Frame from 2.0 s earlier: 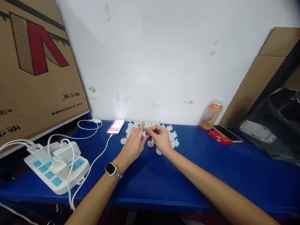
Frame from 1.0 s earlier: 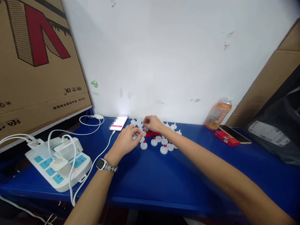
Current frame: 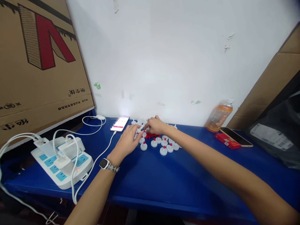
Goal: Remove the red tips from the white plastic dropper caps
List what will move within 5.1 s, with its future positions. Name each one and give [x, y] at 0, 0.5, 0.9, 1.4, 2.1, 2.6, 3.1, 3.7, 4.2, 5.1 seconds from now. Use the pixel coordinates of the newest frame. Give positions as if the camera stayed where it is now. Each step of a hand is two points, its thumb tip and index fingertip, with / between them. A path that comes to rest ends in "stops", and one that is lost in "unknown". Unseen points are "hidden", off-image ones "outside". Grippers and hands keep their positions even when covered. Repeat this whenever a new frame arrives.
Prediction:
white plastic dropper cap: [139, 130] [139, 130] [146, 133] [145, 132] [137, 136] hidden hidden hidden hidden hidden
white plastic dropper cap: hidden hidden hidden hidden [149, 123] [140, 129] [140, 123] [142, 134] [142, 134] [144, 134]
left hand: [142, 131]/[142, 128] [142, 132]/[142, 129] [149, 135]/[149, 133] [149, 134]/[149, 124] [145, 132]/[141, 119] [137, 129]/[137, 131] [139, 129]/[139, 126] [145, 135]/[145, 133] [145, 136]/[145, 135] [148, 137]/[147, 135]
right hand: [147, 131]/[145, 130] [145, 128]/[145, 129] [153, 130]/[152, 129] [152, 126]/[155, 128] [151, 121]/[154, 124] [140, 125]/[140, 126] [141, 119]/[142, 121] [149, 137]/[152, 136] [149, 137]/[151, 137] [150, 130]/[148, 130]

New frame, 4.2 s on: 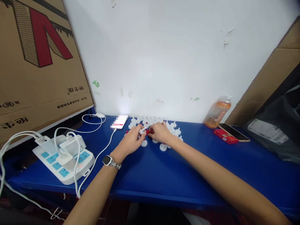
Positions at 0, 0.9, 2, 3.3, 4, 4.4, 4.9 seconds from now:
white plastic dropper cap with red tip: [144, 143] [144, 143] hidden [150, 133] [159, 116] [166, 116] [166, 118]
white plastic dropper cap with red tip: [155, 141] [155, 141] [155, 141] [155, 137] [174, 112] [175, 115] [173, 117]
left hand: [146, 133]/[145, 132] [148, 134]/[147, 132] [150, 135]/[149, 122] [152, 130]/[150, 132] [160, 113]/[158, 114] [167, 114]/[168, 116] [165, 115]/[166, 117]
right hand: [150, 134]/[151, 135] [150, 127]/[148, 127] [150, 131]/[150, 133] [156, 136]/[159, 137] [173, 109]/[173, 111] [173, 114]/[172, 115] [172, 117]/[170, 115]

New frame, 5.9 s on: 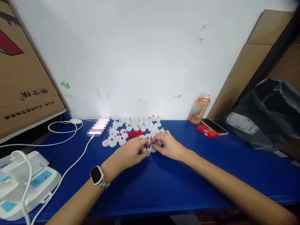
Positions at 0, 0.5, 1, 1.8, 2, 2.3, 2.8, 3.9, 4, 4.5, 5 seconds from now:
white plastic dropper cap: hidden [157, 144] [142, 139] [129, 146] [129, 146] [130, 145] [128, 146] [131, 145] [130, 145] [138, 142] [138, 144]
left hand: [150, 152]/[147, 150] [150, 148]/[147, 145] [146, 145]/[146, 131] [132, 148]/[130, 152] [133, 148]/[131, 152] [133, 148]/[131, 152] [132, 147]/[130, 151] [134, 149]/[136, 146] [134, 149]/[136, 146] [129, 148]/[128, 150] [128, 147]/[127, 149]
right hand: [153, 146]/[152, 147] [161, 142]/[160, 141] [146, 136]/[145, 136] [137, 137]/[138, 137] [136, 137]/[138, 136] [137, 136]/[139, 137] [136, 137]/[138, 136] [129, 140]/[133, 143] [128, 140]/[133, 145] [138, 138]/[139, 139] [136, 125]/[137, 127]

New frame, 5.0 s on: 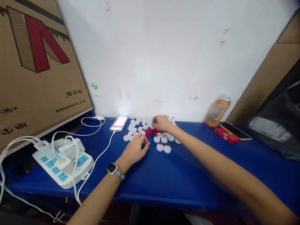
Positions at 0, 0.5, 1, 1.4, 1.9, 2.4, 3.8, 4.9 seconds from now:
white plastic dropper cap: [153, 126] [145, 140] [145, 141] [148, 140] [148, 138] [148, 137] [157, 139] [157, 139]
left hand: [149, 142]/[147, 144] [149, 143]/[146, 146] [148, 143]/[146, 146] [152, 141]/[149, 145] [152, 140]/[151, 143] [152, 140]/[150, 129] [154, 146]/[152, 146] [151, 138]/[150, 133]
right hand: [153, 123]/[154, 125] [149, 133]/[151, 136] [150, 135]/[149, 136] [152, 132]/[151, 131] [150, 132]/[150, 134] [151, 131]/[151, 136] [156, 121]/[155, 122] [158, 123]/[158, 124]

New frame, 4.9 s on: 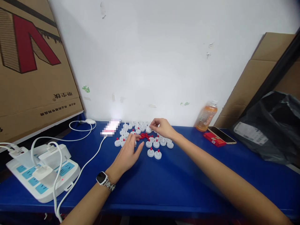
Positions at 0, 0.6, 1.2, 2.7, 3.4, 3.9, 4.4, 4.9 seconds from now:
white plastic dropper cap: [149, 129] [140, 144] [139, 145] [141, 140] [142, 143] stops
white plastic dropper cap: hidden hidden hidden hidden [121, 132] [132, 139] [137, 145] [136, 148]
left hand: [143, 143]/[142, 138] [143, 145]/[142, 147] [143, 146]/[142, 147] [138, 139]/[137, 132] [124, 131]/[124, 132] [134, 138]/[137, 135] [141, 147]/[140, 136] [140, 150]/[138, 133]
right hand: [150, 127]/[150, 128] [154, 140]/[154, 140] [148, 138]/[149, 138] [143, 135]/[143, 138] [137, 139]/[139, 140] [138, 133]/[138, 134] [137, 140]/[139, 142] [135, 142]/[137, 145]

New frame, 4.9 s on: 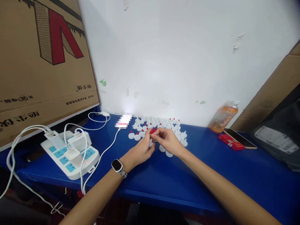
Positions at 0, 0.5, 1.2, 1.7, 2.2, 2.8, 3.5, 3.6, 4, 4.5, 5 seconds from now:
white plastic dropper cap: hidden hidden [140, 127] [146, 130] [146, 132] [150, 137] [134, 126] hidden hidden hidden hidden
white plastic dropper cap: hidden hidden hidden hidden hidden hidden [143, 120] [137, 124] [134, 125] [141, 124] [151, 137]
left hand: [156, 144]/[153, 128] [157, 143]/[152, 125] [141, 124]/[140, 125] [146, 124]/[146, 126] [152, 131]/[150, 134] [156, 140]/[155, 129] [139, 124]/[137, 118] [130, 121]/[131, 119] [131, 123]/[132, 122] [143, 128]/[143, 121] [154, 140]/[152, 142]
right hand: [152, 136]/[153, 139] [152, 138]/[154, 140] [146, 121]/[145, 121] [154, 131]/[154, 132] [154, 132]/[153, 133] [151, 131]/[151, 133] [143, 117]/[142, 115] [139, 120]/[138, 120] [135, 122]/[137, 122] [142, 121]/[144, 124] [152, 132]/[153, 132]

